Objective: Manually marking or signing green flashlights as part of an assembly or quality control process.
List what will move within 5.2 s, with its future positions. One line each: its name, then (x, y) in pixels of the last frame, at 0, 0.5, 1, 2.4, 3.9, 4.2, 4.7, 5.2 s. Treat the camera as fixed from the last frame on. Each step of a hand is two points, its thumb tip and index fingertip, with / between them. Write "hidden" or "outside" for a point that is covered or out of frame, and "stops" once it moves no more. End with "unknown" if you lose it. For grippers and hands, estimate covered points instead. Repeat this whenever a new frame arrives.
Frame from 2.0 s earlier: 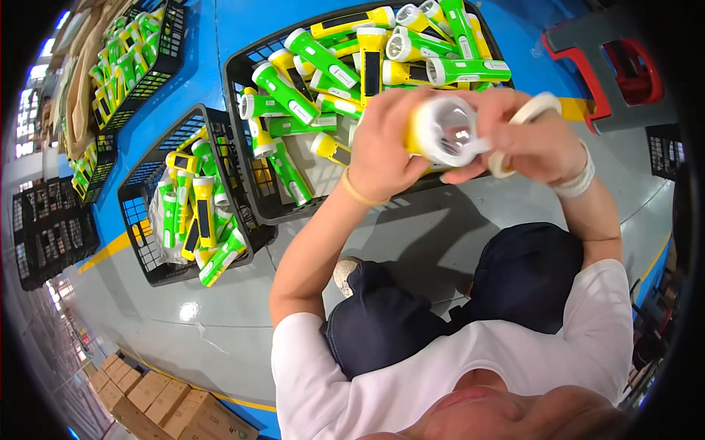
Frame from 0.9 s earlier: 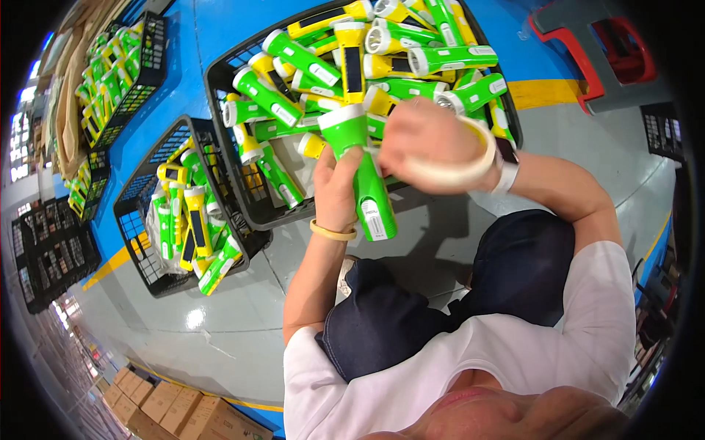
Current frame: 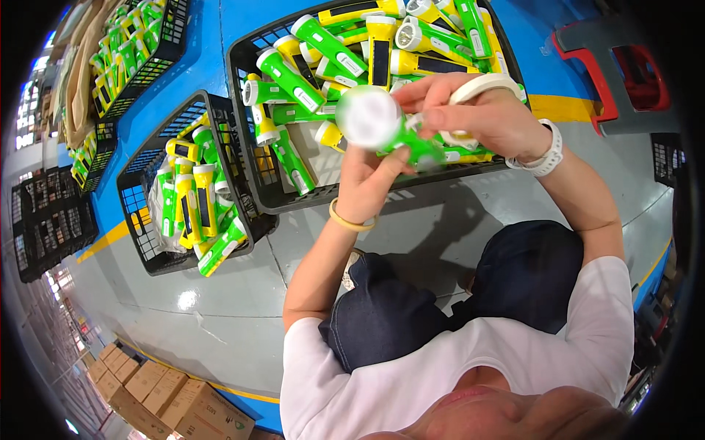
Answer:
roll of masking tape: (480, 108) (471, 128) (469, 132) (470, 110) (464, 70) (454, 53) (467, 90) (460, 107)
green and yellow flashlight: (391, 132) (402, 164) (395, 175) (370, 144) (167, 200) (156, 194) hidden hidden
green and yellow flashlight: (432, 64) (432, 64) (432, 64) (432, 64) (425, 62) (422, 55) (377, 139) (379, 149)
left hand: (405, 153)/(393, 118) (369, 150)/(392, 122) (391, 155)/(395, 143) (393, 152)/(369, 101) (176, 189)/(168, 196) (299, 141)/(287, 128) (398, 131)/(380, 101) (350, 130)/(373, 103)
right hand: (430, 122)/(429, 127) (417, 156)/(426, 157) (414, 151)/(427, 147) (408, 121)/(411, 127) (416, 84)/(424, 79) (423, 78)/(432, 72) (414, 109)/(419, 118) (394, 141)/(407, 144)

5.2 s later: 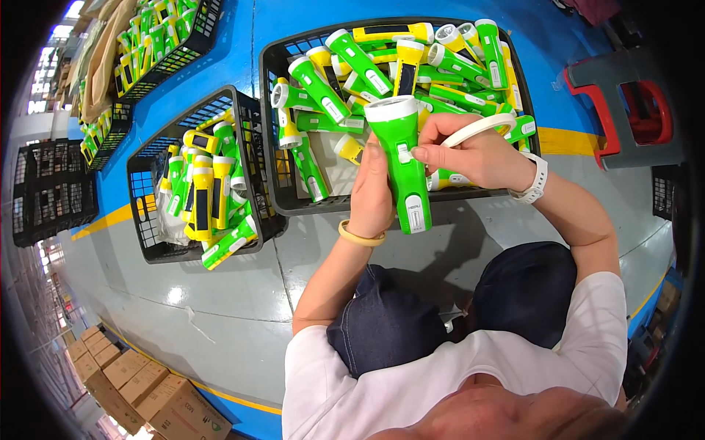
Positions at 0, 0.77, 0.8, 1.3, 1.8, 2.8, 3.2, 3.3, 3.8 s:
roll of masking tape: (479, 132) (470, 213) (471, 204) (435, 116) (490, 90) (484, 140) (472, 185) (490, 175) (597, 141)
green and yellow flashlight: (403, 163) (330, 160) (308, 161) hidden hidden hidden hidden hidden hidden
green and yellow flashlight: (445, 134) (445, 134) (445, 134) (437, 132) (404, 130) (406, 160) (366, 164) (283, 161) hidden
left hand: (379, 143)/(400, 121) (309, 143)/(325, 144) (285, 146)/(301, 146) (329, 156)/(317, 144) (429, 138)/(394, 111) (392, 144)/(408, 131) (338, 141)/(351, 137) (264, 146)/(279, 140) (258, 210)/(236, 189)
right hand: (419, 157)/(429, 161) (412, 203)/(414, 207) (417, 195)/(417, 197) (420, 136)/(422, 130) (439, 91)/(427, 90) (425, 147)/(440, 140) (422, 188)/(425, 188) (440, 172)/(443, 173) (565, 119)/(564, 124)

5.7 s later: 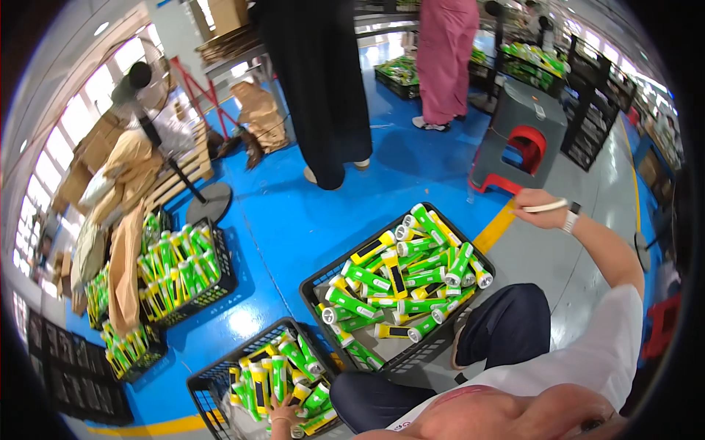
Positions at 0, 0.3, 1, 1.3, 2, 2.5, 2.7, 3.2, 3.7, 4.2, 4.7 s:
roll of masking tape: (545, 206) (502, 228) (465, 268) (467, 270) (454, 269) (447, 309) (477, 274) (469, 301) (463, 280) (460, 283) (462, 288)
green and yellow flashlight: (393, 274) (393, 274) (396, 267) (406, 274) (420, 276) (365, 322) (265, 375) hidden hidden hidden hidden
green and yellow flashlight: (459, 265) (459, 265) (459, 265) (459, 265) (459, 265) (459, 265) (457, 266) (440, 302) (418, 290) (415, 294) (410, 296)
left hand: (307, 420)/(302, 410) (284, 386)/(275, 376) (406, 280)/(384, 269) (416, 279)/(400, 268) (414, 287)/(409, 277) (343, 316)/(348, 316) (261, 365)/(254, 373) (430, 299)/(435, 301) (423, 291)/(418, 282) (423, 295)/(422, 289) (398, 295)/(403, 287)
right hand: (519, 219)/(525, 216) (473, 238)/(477, 236) (443, 261)/(441, 265) (447, 270)/(445, 274) (428, 284)/(436, 284) (414, 322)/(417, 319) (452, 285)/(458, 284) (446, 321)/(447, 317) (439, 288)/(440, 291) (436, 291)/(442, 292) (437, 294)/(441, 293)

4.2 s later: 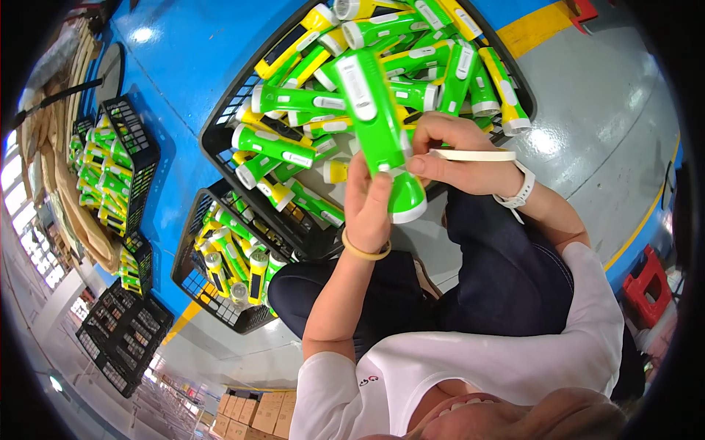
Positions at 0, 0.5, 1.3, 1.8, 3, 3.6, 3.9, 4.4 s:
roll of masking tape: (474, 156) (476, 177) (477, 160) (474, 173) (498, 77) (494, 125) (485, 138) (472, 132)
green and yellow flashlight: (376, 132) (365, 137) (343, 145) (360, 141) hidden hidden hidden hidden
green and yellow flashlight: (457, 77) (457, 77) (457, 77) (457, 77) (455, 91) (396, 105) (387, 109) (379, 127)
left hand: (380, 171)/(384, 141) (318, 184)/(346, 128) (360, 175)/(339, 141) (354, 206)/(346, 134) (278, 207)/(250, 186) (386, 152)/(391, 112) (406, 159)/(385, 123) (393, 154)/(380, 125)
right hand: (411, 170)/(429, 160) (415, 177)/(423, 177) (419, 162)/(429, 161) (413, 179)/(422, 175) (452, 80)/(456, 78) (433, 145)/(445, 145) (422, 157)/(438, 145) (407, 143)/(425, 139)

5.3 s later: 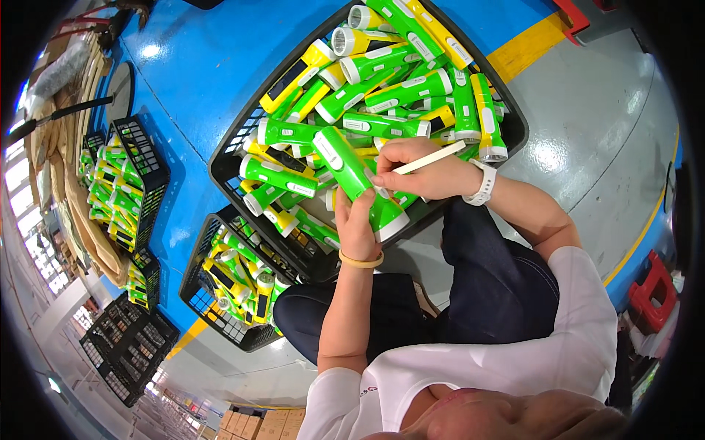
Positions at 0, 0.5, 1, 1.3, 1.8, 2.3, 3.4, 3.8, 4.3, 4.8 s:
roll of masking tape: (430, 158) (441, 60) (480, 161) (460, 160) (454, 164) (436, 87) (438, 162) (436, 158) (443, 177) (433, 108)
green and yellow flashlight: (359, 183) (214, 291) hidden hidden hidden hidden hidden hidden hidden hidden
green and yellow flashlight: (405, 26) (393, 15) (358, 173) (389, 190) (378, 199) (236, 253) hidden hidden hidden hidden
green and yellow flashlight: (380, 59) (380, 59) (380, 59) (380, 59) (380, 59) (382, 62) (361, 190) (361, 192) (276, 225) hidden
green and yellow flashlight: (410, 91) (410, 91) (410, 91) (410, 91) (410, 91) (410, 91) (410, 91) (410, 91) (410, 91) (360, 110)
left hand: (365, 191)/(366, 173) (221, 279)/(205, 284) (377, 173)/(356, 148) (417, 196)/(376, 153) (366, 182)/(376, 165) (220, 244)/(227, 247) (363, 190)/(340, 156) (365, 182)/(359, 166) (256, 214)/(267, 210) (305, 231)/(283, 205)
right hand: (379, 186)/(390, 181) (410, 59)/(417, 56) (420, 198)/(423, 191) (408, 181)/(413, 182) (399, 180)/(409, 158) (396, 90)/(401, 86) (379, 190)/(390, 186) (381, 171)/(388, 166) (390, 176)/(389, 167) (397, 160)/(402, 151)

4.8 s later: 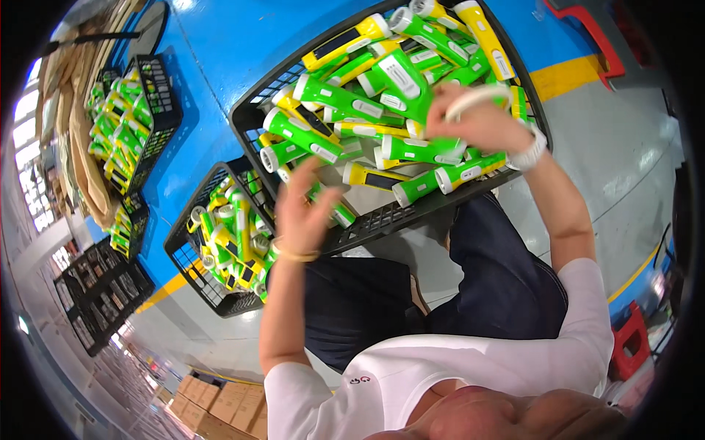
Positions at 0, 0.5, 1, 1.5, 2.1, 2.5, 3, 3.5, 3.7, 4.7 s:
roll of masking tape: (478, 102) (478, 151) (475, 168) (476, 168) (479, 130) (463, 166) (482, 171) (473, 176) (449, 186) (457, 173)
green and yellow flashlight: (410, 86) (409, 163) (397, 162) (389, 161) (229, 221) hidden hidden hidden hidden hidden
green and yellow flashlight: (425, 113) (425, 113) (425, 113) (425, 113) (418, 110) (381, 134) (399, 149) (381, 165) (372, 179) hidden
green and yellow flashlight: hidden (446, 123) (446, 123) (446, 123) (446, 123) (446, 123) (446, 123) (446, 123) (446, 123) (405, 171)
left hand: (323, 195)/(304, 165) (419, 196)/(400, 143) (381, 193)/(373, 140) (390, 188)/(399, 154) (232, 223)/(232, 221) (382, 184)/(379, 164) (399, 199)/(390, 156) (395, 188)/(393, 171) (380, 194)/(381, 183) (412, 203)/(403, 144)
right hand: (434, 143)/(439, 136) (433, 171)/(432, 173) (424, 199)/(432, 194) (420, 185)/(433, 168) (433, 144)/(437, 138) (423, 198)/(429, 194) (429, 196)/(433, 194) (420, 183)/(429, 179) (400, 191)/(410, 188) (443, 202)/(445, 200)

